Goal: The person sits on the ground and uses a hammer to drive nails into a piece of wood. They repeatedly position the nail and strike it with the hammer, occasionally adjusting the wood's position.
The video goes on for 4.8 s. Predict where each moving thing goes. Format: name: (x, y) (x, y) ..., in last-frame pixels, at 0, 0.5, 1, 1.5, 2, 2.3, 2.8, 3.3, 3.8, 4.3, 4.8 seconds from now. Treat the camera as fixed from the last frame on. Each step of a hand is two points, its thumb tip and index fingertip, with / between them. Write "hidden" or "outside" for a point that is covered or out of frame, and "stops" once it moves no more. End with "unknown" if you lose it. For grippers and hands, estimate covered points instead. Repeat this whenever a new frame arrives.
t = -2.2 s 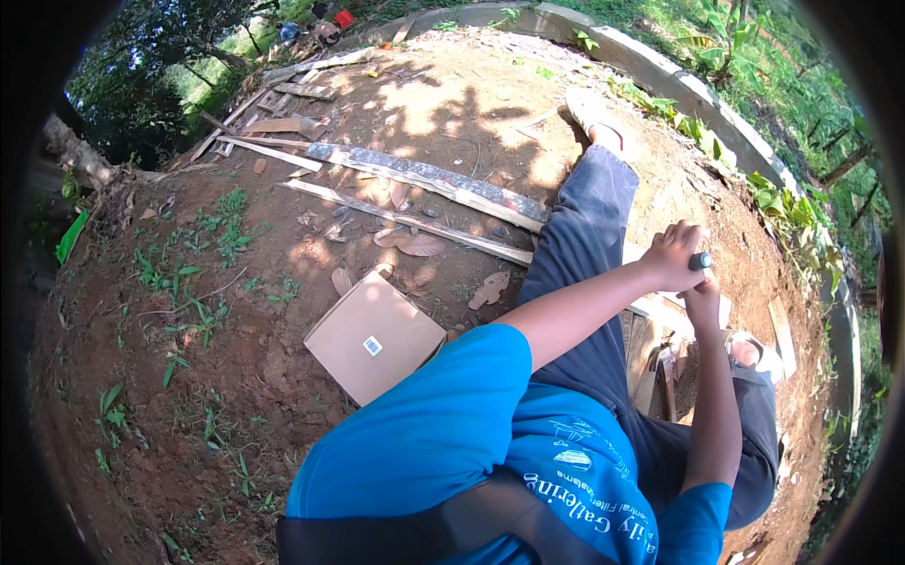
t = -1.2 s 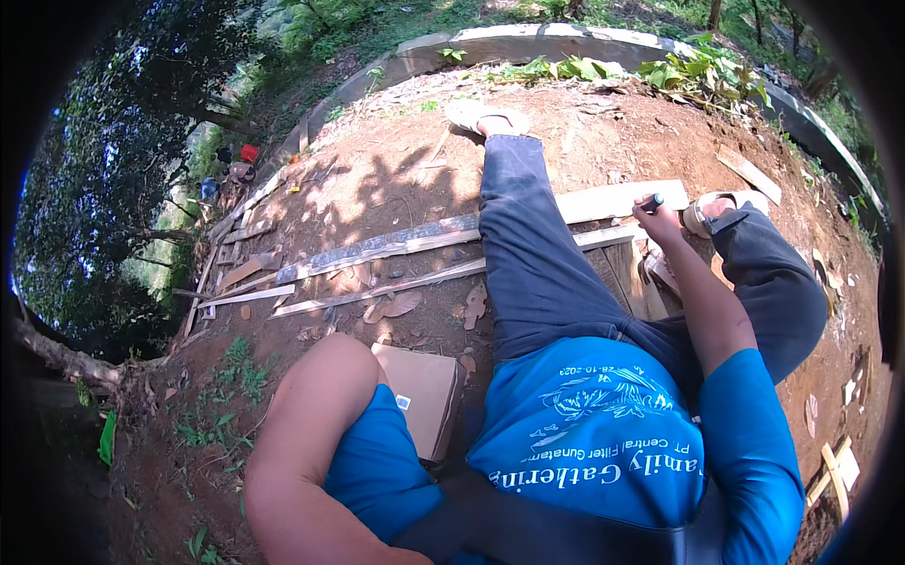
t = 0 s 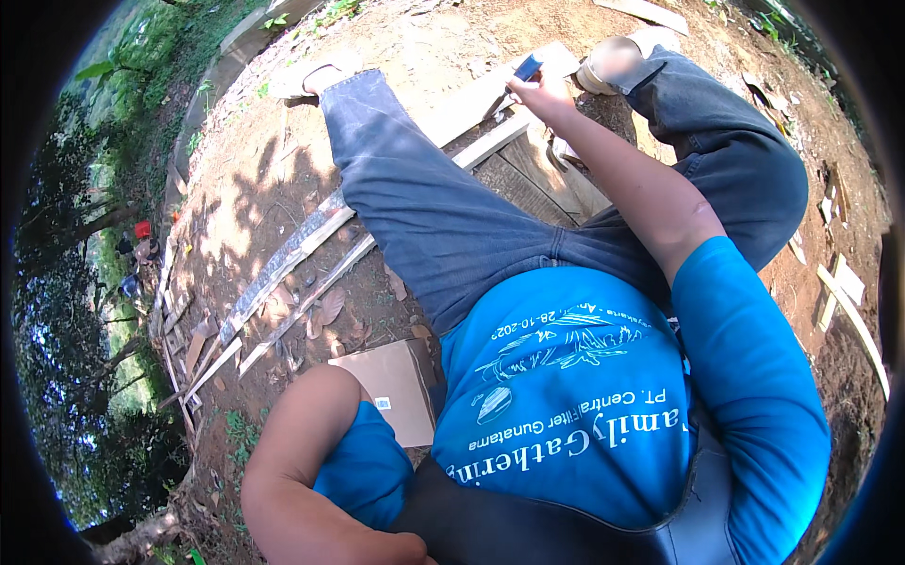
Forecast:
blue-handled chisel: (522, 75) (514, 78) (483, 71) (474, 75) (468, 81) (440, 84) (468, 78) (451, 110) (431, 74) (444, 81) (447, 79)
left hand: outside (440, 282)/(465, 265) (479, 83)/(477, 64) (475, 84)/(469, 73) (477, 89)/(467, 83) (450, 89)/(444, 78) (473, 90)/(462, 79) (468, 112)/(455, 107) (437, 91)/(441, 75) (446, 97)/(450, 85) (447, 98)/(452, 81)
right hand: (507, 82)/(519, 77) (491, 86)/(511, 78) (472, 88)/(483, 73) (473, 91)/(484, 74) (466, 104)/(476, 85) (536, 137)/(556, 122) (588, 172)/(586, 150) stops

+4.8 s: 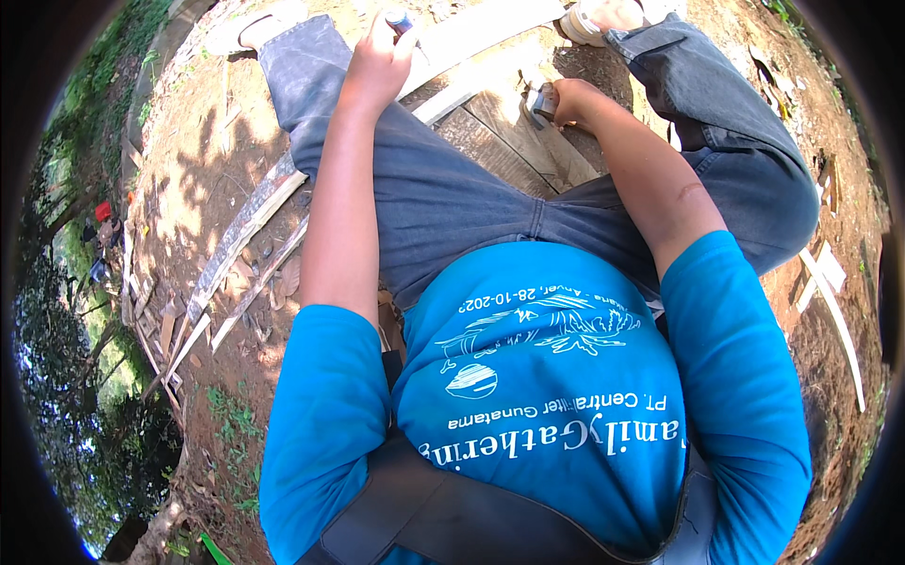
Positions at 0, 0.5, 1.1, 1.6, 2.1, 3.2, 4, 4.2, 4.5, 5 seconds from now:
blue-handled chisel: (403, 27) (419, 24) (437, 32) (434, 28) (427, 40) (389, 25) (403, 36) (407, 36) (415, 33) (420, 32)
claw hammer with wooden handle: (557, 107) (567, 112) (487, 84) (493, 113) (475, 56) (514, 42) (505, 62) (497, 95) (401, 51) (460, 102)
left hand: (402, 48)/(410, 28) (424, 40)/(416, 30) (448, 43)/(434, 32) (439, 42)/(429, 29) (445, 46)/(434, 32) (409, 24)/(402, 12) (425, 36)/(411, 32) (426, 37)/(411, 32) (428, 36)/(422, 30) (422, 42)/(415, 22)
right hand: (563, 125)/(561, 105) (552, 113)/(558, 97) (524, 13)/(494, 15) (453, 31)/(467, 25) outside outside outside/(454, 14) (445, 14)/(447, 35) outside (424, 37)/(442, 42)

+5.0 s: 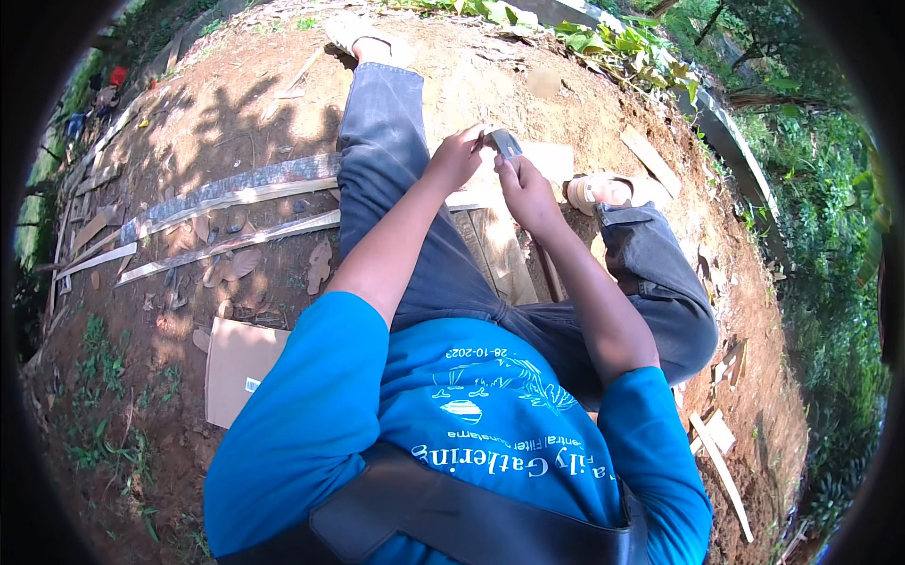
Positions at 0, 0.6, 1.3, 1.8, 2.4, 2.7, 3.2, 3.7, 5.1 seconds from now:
blue-handled chisel: (479, 140) (477, 140) (473, 127) (463, 130) (471, 138) (476, 137) (482, 140) (478, 137) (483, 113)
claw hammer with wooden handle: (526, 198) (560, 149) (566, 171) (551, 177) (538, 179) (535, 166) (526, 188) (554, 148) (546, 175)
left hand: (476, 148)/(481, 131) (479, 148)/(478, 136) (480, 133)/(479, 125) (476, 139)/(469, 130) (473, 145)/(470, 133) (481, 144)/(479, 131) (479, 148)/(478, 128) (470, 149)/(473, 131) (487, 121)/(488, 109)
right hand: (504, 148)/(503, 158) (547, 117)/(525, 129) (565, 114)/(546, 132) (544, 118)/(526, 137) (524, 123)/(509, 143) (521, 135)/(514, 149) (503, 135)/(501, 164) (544, 123)/(520, 141) (538, 124)/(526, 148)

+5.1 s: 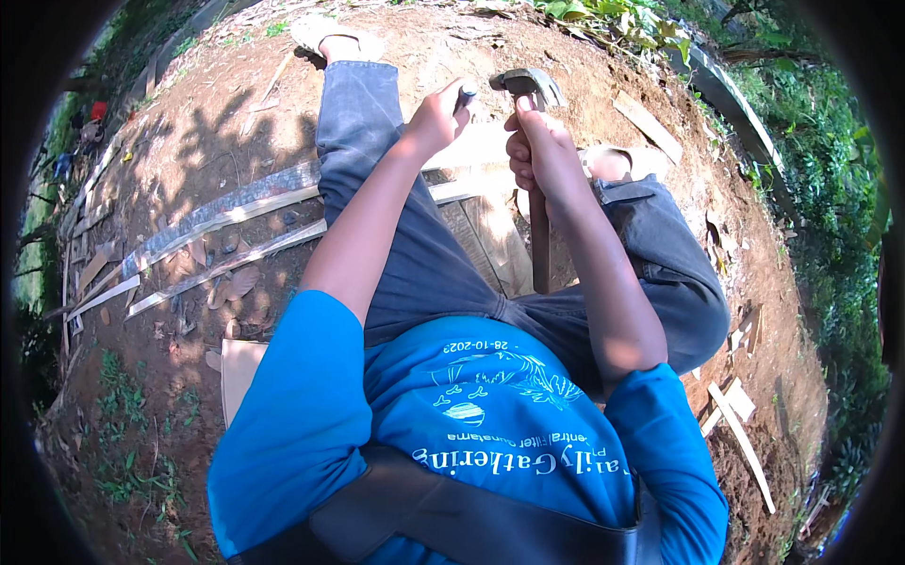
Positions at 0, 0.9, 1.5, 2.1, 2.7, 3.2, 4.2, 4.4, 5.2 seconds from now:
blue-handled chisel: (464, 97) (446, 112) (454, 114) (461, 119) (455, 118) (464, 114) (443, 99) (441, 100) (459, 111)
claw hammer with wooden handle: (534, 162) (523, 167) (513, 181) (513, 182) (545, 127) (535, 124) (528, 166) (525, 168) (513, 141)
left hand: (469, 106)/(469, 93) (451, 121)/(448, 108) (461, 119)/(458, 104) (463, 122)/(461, 109) (464, 122)/(463, 112) (466, 123)/(464, 109) (451, 109)/(448, 98) (451, 111)/(448, 98) (458, 129)/(459, 108)
right hand: (519, 107)/(510, 134) (506, 107)/(495, 138) (489, 124)/(486, 152) (488, 117)/(490, 144) (528, 101)/(501, 125) (506, 98)/(506, 121) (512, 114)/(506, 142) (509, 115)/(505, 145) (497, 83)/(493, 116)

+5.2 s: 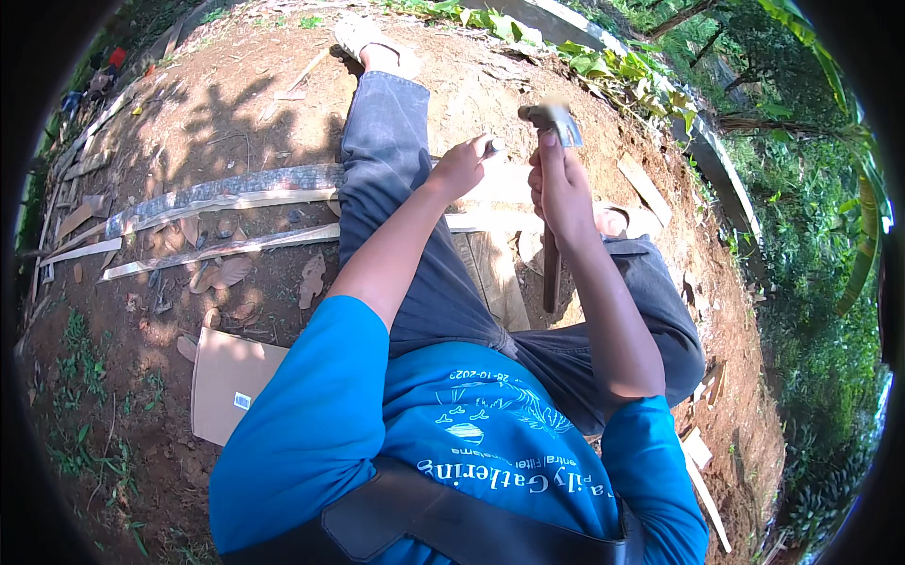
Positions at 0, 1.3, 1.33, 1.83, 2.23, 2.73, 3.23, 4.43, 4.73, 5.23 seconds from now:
blue-handled chisel: (489, 148) (470, 109) (476, 111) (470, 134) (483, 140) (484, 150) (485, 150) (474, 107) (481, 129) (481, 137)
claw hammer with wooden handle: (550, 191) (556, 231) (558, 233) (554, 231) (557, 224) (536, 221) (545, 192) (562, 246) (561, 239) (557, 238)
left hand: (485, 165)/(490, 145) (485, 114)/(475, 112) (488, 114)/(477, 111) (482, 142)/(474, 124) (487, 153)/(487, 136) (484, 158)/(483, 142) (483, 158)/(483, 146) (485, 113)/(475, 108) (492, 140)/(489, 126) (483, 151)/(485, 125)
right hand: (552, 136)/(536, 163) (555, 177)/(544, 204) (554, 181)/(542, 208) (555, 180)/(542, 204) (557, 172)/(542, 198) (511, 169)/(517, 192) (533, 135)/(525, 161) (556, 189)/(545, 216) (560, 185)/(547, 210) (555, 185)/(541, 209)

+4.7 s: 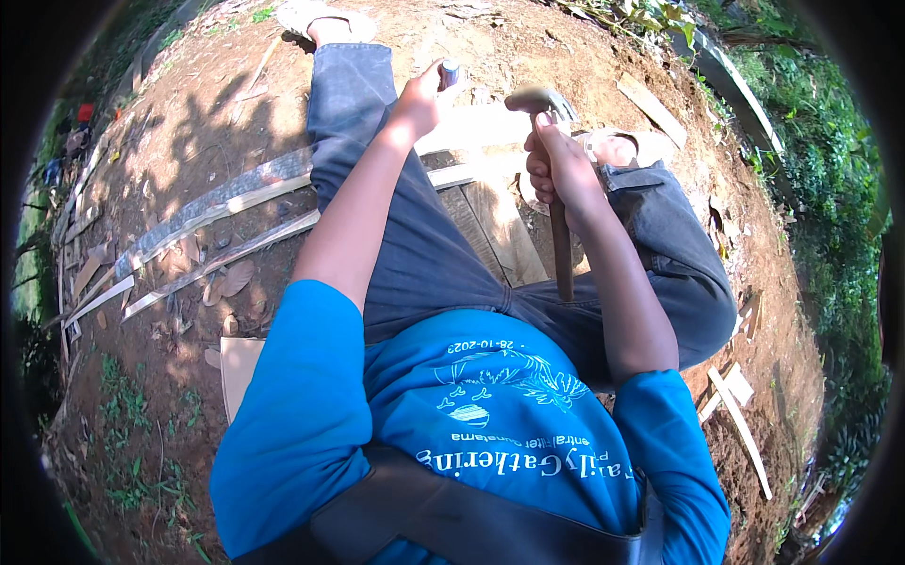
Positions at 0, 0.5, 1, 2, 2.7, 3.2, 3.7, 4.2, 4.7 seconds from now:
blue-handled chisel: (447, 76) (451, 84) (466, 87) (456, 86) (449, 77) (457, 80) stops
claw hammer with wooden handle: (553, 181) (547, 181) (534, 132) (540, 137) (558, 194) (558, 194) (523, 132) (520, 91) (531, 135)
left hand: (461, 85)/(456, 71) (457, 98)/(453, 70) (468, 100)/(464, 82) (446, 90)/(455, 69) (462, 85)/(459, 67) (461, 88)/(466, 71) (475, 98)/(471, 74) (461, 95)/(459, 77) (466, 96)/(466, 72)
right hand: (539, 121)/(532, 151) (533, 121)/(524, 151) (495, 64)/(507, 90) (493, 88)/(510, 116) (533, 139)/(531, 175) (534, 137)/(530, 172) (500, 63)/(508, 91) (487, 33)/(484, 74) (489, 80)/(507, 109)

